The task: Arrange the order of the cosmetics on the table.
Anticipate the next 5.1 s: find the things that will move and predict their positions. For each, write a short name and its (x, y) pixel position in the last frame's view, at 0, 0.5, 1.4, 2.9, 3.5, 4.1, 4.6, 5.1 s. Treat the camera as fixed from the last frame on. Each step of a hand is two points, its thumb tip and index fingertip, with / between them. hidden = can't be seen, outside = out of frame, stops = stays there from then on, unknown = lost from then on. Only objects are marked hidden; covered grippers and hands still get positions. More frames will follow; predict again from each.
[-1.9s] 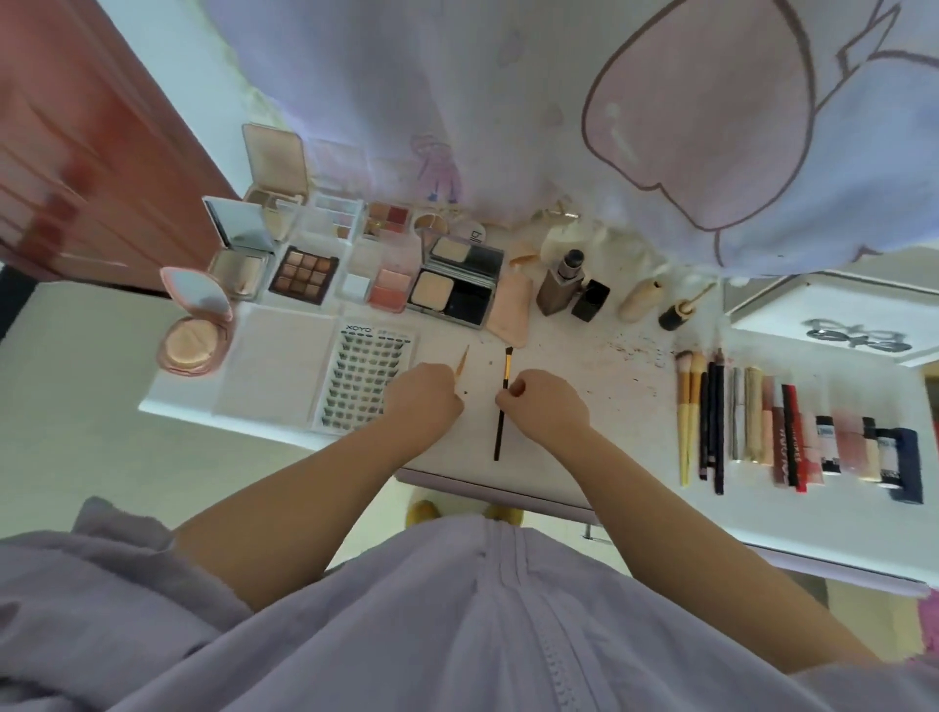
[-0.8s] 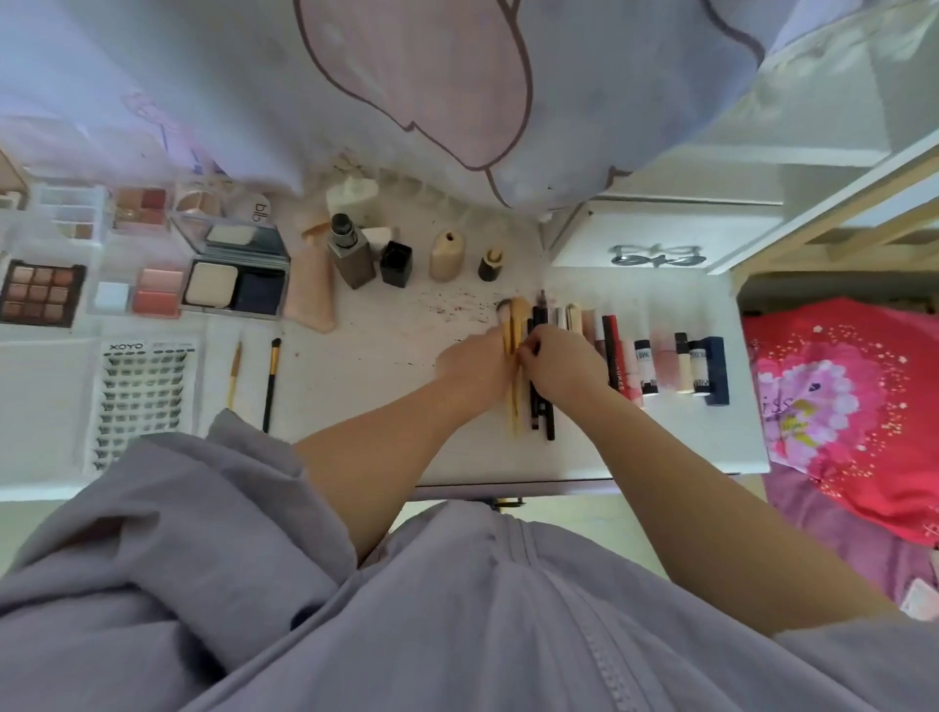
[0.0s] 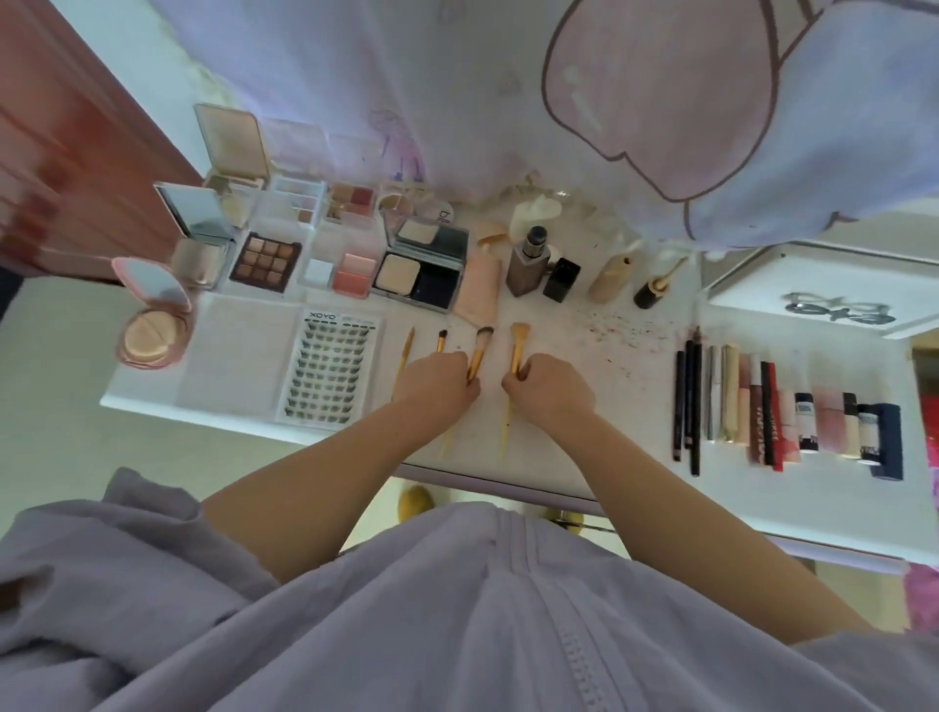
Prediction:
yellow brush with golden bristles: (512, 374) (537, 359) stops
black eyeliner pen: (678, 405) (678, 405) (642, 372) (521, 409) (515, 402) stops
black eyeliner cap: hidden hidden hidden (563, 392) (534, 381) stops
black eyeliner pen: (688, 393) (688, 393) (688, 393) (688, 393) (695, 399) (676, 374) (607, 396) (552, 375)
left hand: (474, 370)/(454, 378) (585, 360)/(560, 357) (624, 376)/(617, 372) (535, 357)/(519, 354) (674, 370)/(655, 373) (654, 386)/(639, 382) (598, 398)/(574, 403) (547, 372)/(544, 385)
right hand: (507, 372)/(523, 384) (620, 353)/(623, 366) (640, 358)/(640, 387) (562, 394)/(565, 400) (717, 363)/(703, 362) (665, 345)/(676, 370) (601, 382)/(597, 410) (625, 394)/(623, 401)

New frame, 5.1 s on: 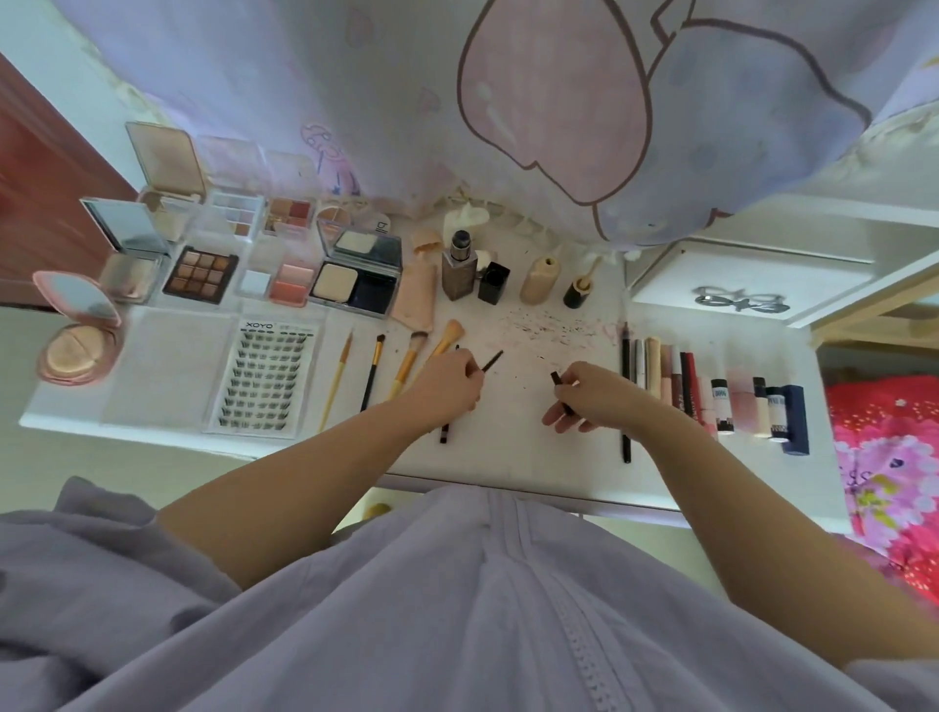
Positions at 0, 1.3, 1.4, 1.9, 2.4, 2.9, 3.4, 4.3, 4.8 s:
black eyeliner pen: (480, 370) (505, 385) stops
black eyeliner cap: (562, 393) (498, 394) stops
long black eyebrow pencil: (625, 367) (634, 388) (624, 383) (602, 357) (545, 402) (509, 383) (502, 444) stops
slim silver mascara tube: (640, 363) (640, 363) (640, 363) (640, 363) (640, 363) (640, 363) (659, 376) (653, 389) (606, 407)
silver-handled mascara wand: hidden hidden hidden hidden hidden hidden hidden (656, 375) (617, 394)
left hand: (479, 369)/(477, 382) (620, 361)/(601, 349) (611, 361)/(595, 351) (585, 353)/(578, 370) (540, 339)/(544, 358) (514, 325)/(500, 343) (638, 368)/(624, 362) (623, 380)/(608, 379) (603, 390)/(584, 391)
right hand: (553, 386)/(553, 394) (616, 315)/(631, 327) (607, 322)/(624, 332) (593, 342)/(592, 360) (577, 383)/(579, 380) (518, 378)/(528, 404) (658, 356)/(652, 370) (640, 366)/(637, 379) (619, 373)/(614, 404)

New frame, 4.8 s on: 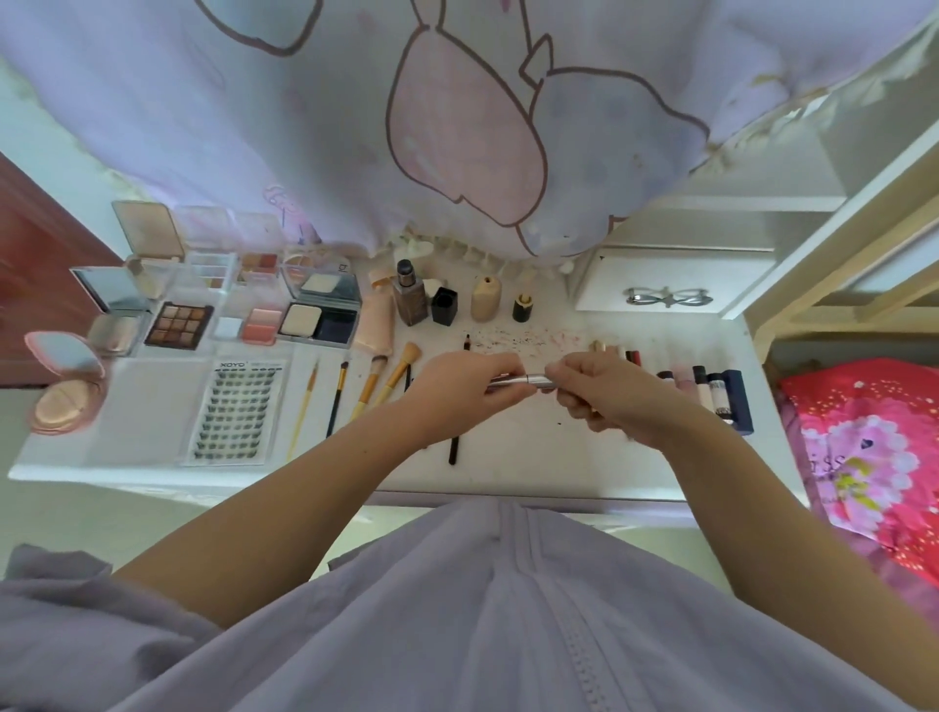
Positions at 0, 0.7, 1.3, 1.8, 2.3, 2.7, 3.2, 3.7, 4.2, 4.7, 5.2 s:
slim silver mascara tube: (514, 382) (503, 390) (506, 383) (505, 380) (486, 400) (497, 406) (486, 414) (476, 422) stops
silver-handled mascara wand: (543, 382) (539, 389) (545, 383) (564, 377) (558, 402) (515, 402) (499, 405) (483, 407) stops
gold mascara tube: (597, 346) (597, 346) (597, 346) (597, 346) (597, 346) (597, 346) (610, 319) (663, 314) (723, 303) (720, 314) (710, 294)
left hand: (531, 380)/(517, 384) (524, 387)/(514, 389) (526, 382)/(515, 383) (522, 379)/(511, 383) (494, 385)/(483, 399) (505, 380)/(479, 394) (540, 353)/(524, 356) (597, 369)/(574, 371) (582, 355)/(558, 355) (579, 351)/(560, 350) (587, 341)/(569, 339)
right hand: (544, 363)/(543, 392) (538, 366)/(538, 402) (549, 365)/(542, 393) (572, 376)/(563, 381) (560, 415)/(556, 418) (517, 411)/(527, 417) (585, 360)/(586, 373) (599, 333)/(609, 362) (588, 323)/(603, 361) (602, 326)/(605, 350) (607, 313)/(608, 347)

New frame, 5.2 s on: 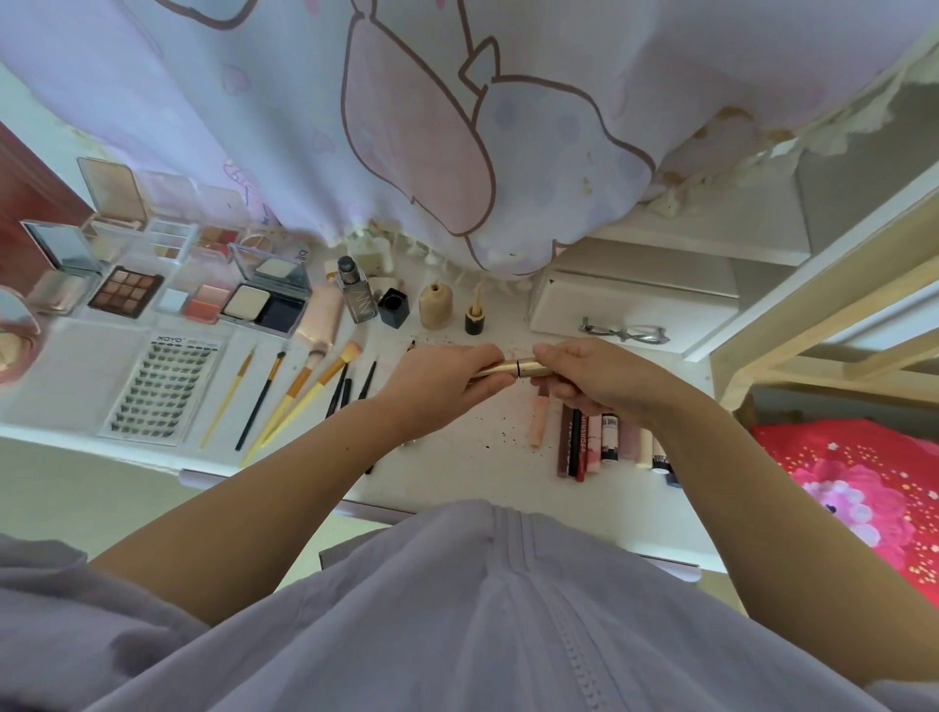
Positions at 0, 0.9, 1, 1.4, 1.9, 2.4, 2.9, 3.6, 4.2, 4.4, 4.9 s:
gold mascara tube: (497, 370) (486, 361) (488, 361) (484, 366) (487, 364) (461, 366) (444, 396) (432, 397) (446, 400) stops
gold-handled mascara wand: (533, 367) (529, 357) (529, 362) (529, 362) (528, 361) (542, 370) (510, 413) (449, 400) (470, 373) stops
peach lip gloss tube: (538, 417) (538, 417) (538, 417) (538, 417) (538, 417) (538, 417) (538, 417) (538, 417) (526, 392) (518, 388) (502, 392)
left hand: (507, 370)/(496, 364) (503, 365)/(490, 362) (502, 367)/(493, 361) (500, 369)/(491, 364) (503, 366)/(492, 361) (472, 364)/(465, 360) (460, 386)/(443, 406) (458, 363)/(437, 356) (518, 407)/(503, 404) (504, 394)/(492, 394) (503, 387)/(479, 396)
right hand: (531, 344)/(528, 380) (525, 355)/(515, 363) (527, 346)/(519, 372) (527, 359)/(519, 367) (528, 343)/(520, 364) (553, 371)/(554, 374) (510, 422)/(508, 431) (474, 391)/(487, 412) (526, 365)/(532, 393) (530, 360)/(536, 402) (532, 353)/(523, 401)

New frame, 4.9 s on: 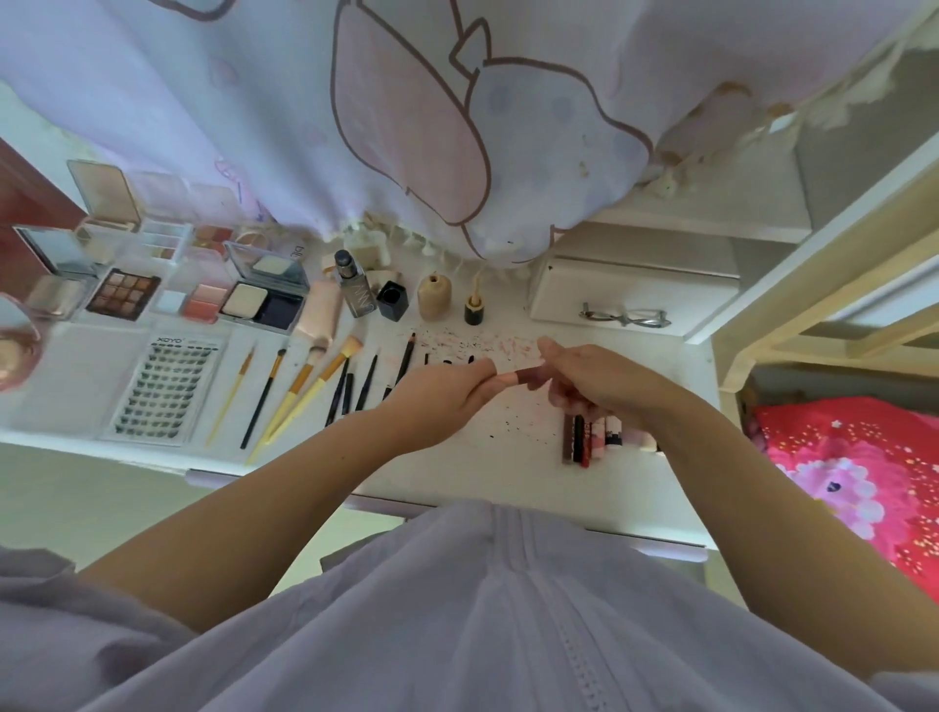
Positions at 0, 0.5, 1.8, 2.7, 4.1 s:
peach lip gloss tube: (505, 380) (509, 380) (503, 373) (486, 394) (467, 414)
lip gloss applicator with mauve handle: (531, 376) (540, 375) (544, 370) (534, 414) (481, 412)
reddish-brown lip gloss tube: (568, 437) (568, 437) (568, 437) (568, 437) (567, 388)
left hand: (506, 376)/(482, 386) (511, 374)/(484, 384) (501, 370)/(476, 379) (489, 382)/(468, 405) (569, 387)/(545, 400)
right hand: (533, 341)/(526, 389) (541, 349)/(539, 394) (552, 354)/(539, 378) (533, 423)/(530, 430) (560, 351)/(577, 377)

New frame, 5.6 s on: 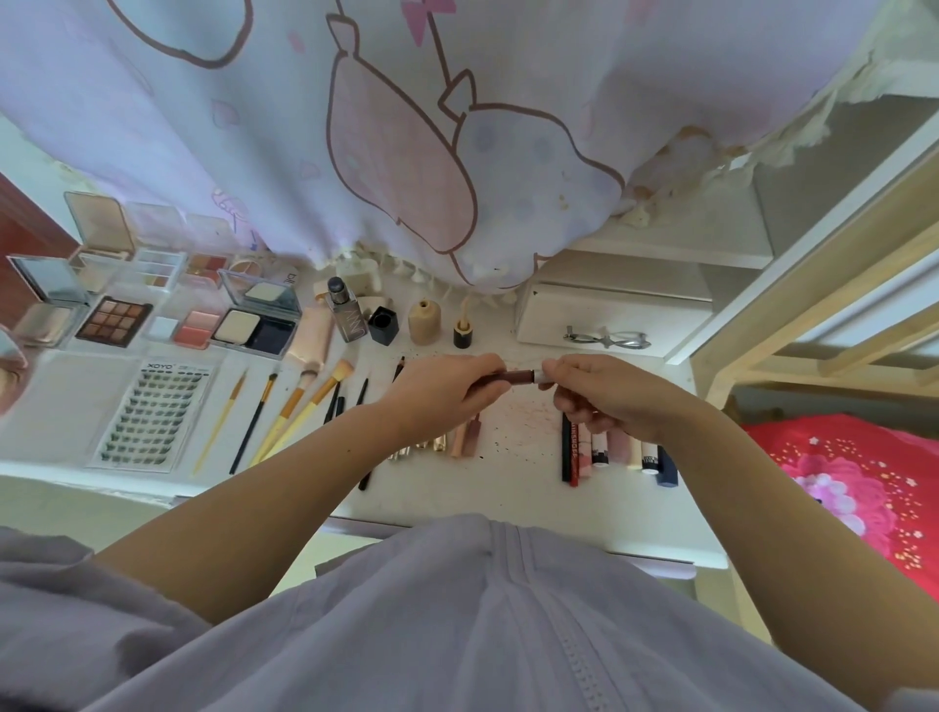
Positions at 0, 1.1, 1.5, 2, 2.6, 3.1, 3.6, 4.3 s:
reddish-brown lip gloss tube: (514, 377) (516, 375) (516, 379) (493, 384) (500, 428) (488, 426) stops
lip gloss applicator with white handle: (543, 377) (544, 376) (549, 380) (573, 385) (541, 435) (498, 433) (513, 389) (513, 389)
black makeup pen with white lettering: (566, 446) (566, 446) (566, 446) (566, 446) (566, 446) (566, 446) (573, 418) (579, 429)
left hand: (504, 379)/(498, 378) (506, 377)/(500, 376) (505, 380)/(499, 379) (481, 379)/(477, 382) (508, 411)/(489, 428) (497, 407)/(472, 412) (567, 412)/(555, 407) (565, 423)/(558, 438)
right hand: (539, 361)/(540, 390) (543, 363)/(539, 386) (548, 362)/(541, 395) (577, 380)/(578, 394) (537, 440)/(538, 452) (494, 440)/(506, 448) (583, 387)/(572, 395) (567, 391)/(584, 405)

